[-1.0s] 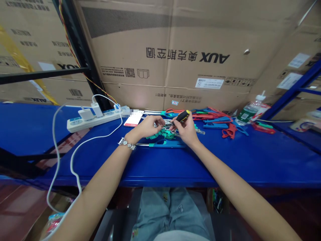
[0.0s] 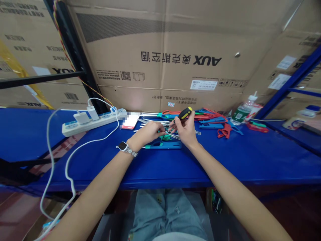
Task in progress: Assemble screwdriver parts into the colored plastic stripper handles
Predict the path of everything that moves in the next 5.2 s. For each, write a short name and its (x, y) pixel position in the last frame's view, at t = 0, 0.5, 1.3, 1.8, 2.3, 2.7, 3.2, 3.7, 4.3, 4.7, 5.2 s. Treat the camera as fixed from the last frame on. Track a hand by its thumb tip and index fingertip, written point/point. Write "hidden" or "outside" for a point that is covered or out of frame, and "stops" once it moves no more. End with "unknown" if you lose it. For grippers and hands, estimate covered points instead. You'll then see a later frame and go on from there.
black and yellow screwdriver: (180, 118) (183, 116) (184, 114) (183, 116) (176, 120) (174, 121) (173, 121) (170, 120) (173, 122) (170, 121) (171, 121)
blue plastic handle with metal tube: (155, 147) (155, 147) (155, 147) (153, 147) (147, 146) (147, 147) (150, 145) stops
left hand: (165, 134)/(163, 135) (166, 137)/(164, 134) (169, 136)/(167, 136) (169, 149)/(165, 145) (163, 148)/(158, 144) (163, 149)/(159, 143) (172, 120)/(170, 114) (174, 119)/(173, 111) (181, 110)/(173, 109) (181, 111)/(174, 109) (180, 111)/(176, 110)
right hand: (174, 116)/(181, 114) (177, 114)/(183, 112) (176, 114)/(183, 110) (176, 115)/(182, 112) (170, 120)/(175, 116) (167, 122)/(172, 117) (165, 124)/(171, 120) (165, 125)/(167, 123) (163, 128)/(167, 122) (162, 127)/(172, 128) (163, 127)/(168, 129)

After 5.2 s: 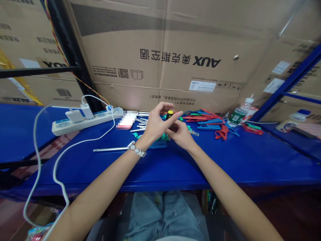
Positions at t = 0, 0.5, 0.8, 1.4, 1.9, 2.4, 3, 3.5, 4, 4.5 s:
black and yellow screwdriver: (169, 120) (167, 120) (169, 121) (170, 121) (170, 121) (170, 121) (165, 121) (165, 121) (162, 122) (170, 122)
blue plastic handle with metal tube: (150, 147) (150, 147) (150, 147) (150, 147) (150, 147) (141, 144) stops
left hand: (180, 111)/(175, 110) (179, 110)/(175, 108) (176, 110)/(179, 113) (172, 109)/(179, 112) (172, 115)/(173, 111) (162, 145)/(162, 142) (162, 145)/(162, 144) stops
right hand: (161, 127)/(166, 129) (160, 128)/(167, 129) (162, 127)/(164, 127) (163, 127)/(165, 128) (160, 127)/(167, 124) (163, 125)/(162, 128) (159, 126)/(163, 128) (159, 124)/(161, 127) (155, 125)/(158, 124) (159, 125)/(168, 123)

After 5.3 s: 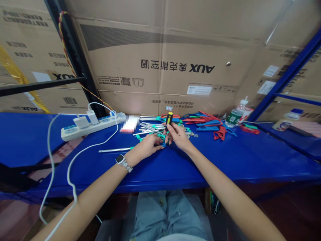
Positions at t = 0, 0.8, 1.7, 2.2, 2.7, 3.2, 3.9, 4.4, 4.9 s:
black and yellow screwdriver: (169, 124) (187, 139) (191, 148) stops
blue plastic handle with metal tube: (145, 147) (148, 146) (167, 126) (161, 116) (162, 119) (165, 117) stops
left hand: (163, 148)/(162, 148) (155, 151)/(150, 144) (170, 130)/(172, 122) (156, 115)/(158, 116) (157, 119)/(159, 119) (181, 124)/(182, 125) (198, 114)/(200, 113) (197, 117)/(199, 114) (198, 111)/(197, 112)
right hand: (164, 126)/(164, 128) (181, 138)/(191, 144) (176, 130)/(174, 126) (173, 117)/(171, 113) (176, 120)/(173, 116) (199, 128)/(193, 125) (214, 117)/(210, 113) (208, 119)/(205, 114) (209, 115)/(205, 112)

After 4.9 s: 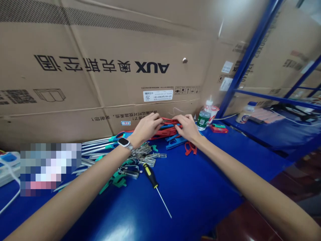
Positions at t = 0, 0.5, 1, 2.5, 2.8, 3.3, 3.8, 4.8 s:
red plastic handle shell: (169, 123) (124, 174) (115, 209) (115, 214) stops
metal tube: hidden hidden hidden hidden hidden (100, 150) (98, 146) (93, 148)
left hand: (161, 124)/(162, 125) (109, 188)/(113, 188) (83, 234)/(94, 228) (94, 172)/(96, 172) (95, 173)/(102, 167) (99, 155)/(104, 150) (99, 148)/(104, 143) (94, 153)/(100, 150)
right hand: (176, 125)/(171, 122) (141, 172)/(131, 169) (135, 192)/(118, 189) (120, 165)/(120, 165) (119, 164)/(119, 162) (124, 163)/(126, 160) (126, 150)/(124, 144) (120, 163)/(122, 156)

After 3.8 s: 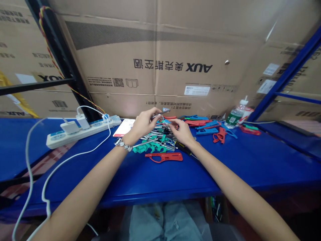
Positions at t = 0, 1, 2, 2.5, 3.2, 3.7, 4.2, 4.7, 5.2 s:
metal tube: (159, 114) (158, 115) (158, 117) (156, 117) (157, 112) (153, 124) (153, 131) (153, 134) (154, 138)
thin wire insert: hidden hidden hidden hidden (163, 123) (171, 125) (166, 129) (163, 134) (161, 140)
left hand: (160, 116)/(161, 114) (159, 117)/(161, 117) (158, 119)/(159, 119) (156, 119)/(158, 118) (159, 115)/(159, 115) (157, 125)/(158, 125) (155, 133)/(160, 131) (155, 134)/(160, 133) (157, 144)/(162, 137)
right hand: (170, 125)/(168, 121) (165, 132)/(167, 128) (166, 130)/(167, 130) (169, 121)/(168, 119) (163, 132)/(162, 130) (175, 126)/(173, 126) (167, 130)/(166, 132) (164, 136)/(164, 133) (162, 141)/(161, 141)

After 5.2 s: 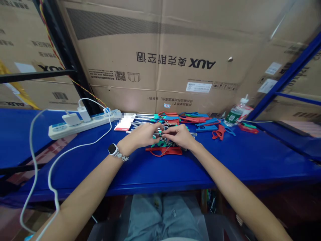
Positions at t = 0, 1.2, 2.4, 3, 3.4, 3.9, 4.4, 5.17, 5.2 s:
thin wire insert: (162, 135) (164, 131) (164, 130) (165, 130) (165, 131) (165, 127) (166, 131) stops
left hand: (158, 138)/(162, 131) (159, 132)/(160, 131) (161, 131)/(160, 132) (160, 130)/(161, 131) (162, 131)/(162, 132) (161, 130)/(165, 126) (159, 127)/(164, 125) (160, 131)/(162, 131) (160, 131)/(162, 131)
right hand: (163, 135)/(161, 135) (164, 133)/(165, 134) (165, 132)/(163, 134) (165, 131)/(163, 131) (164, 133)/(164, 134) (165, 129)/(163, 131) (168, 138)/(166, 134) (168, 133)/(168, 132) (168, 133)/(168, 133)

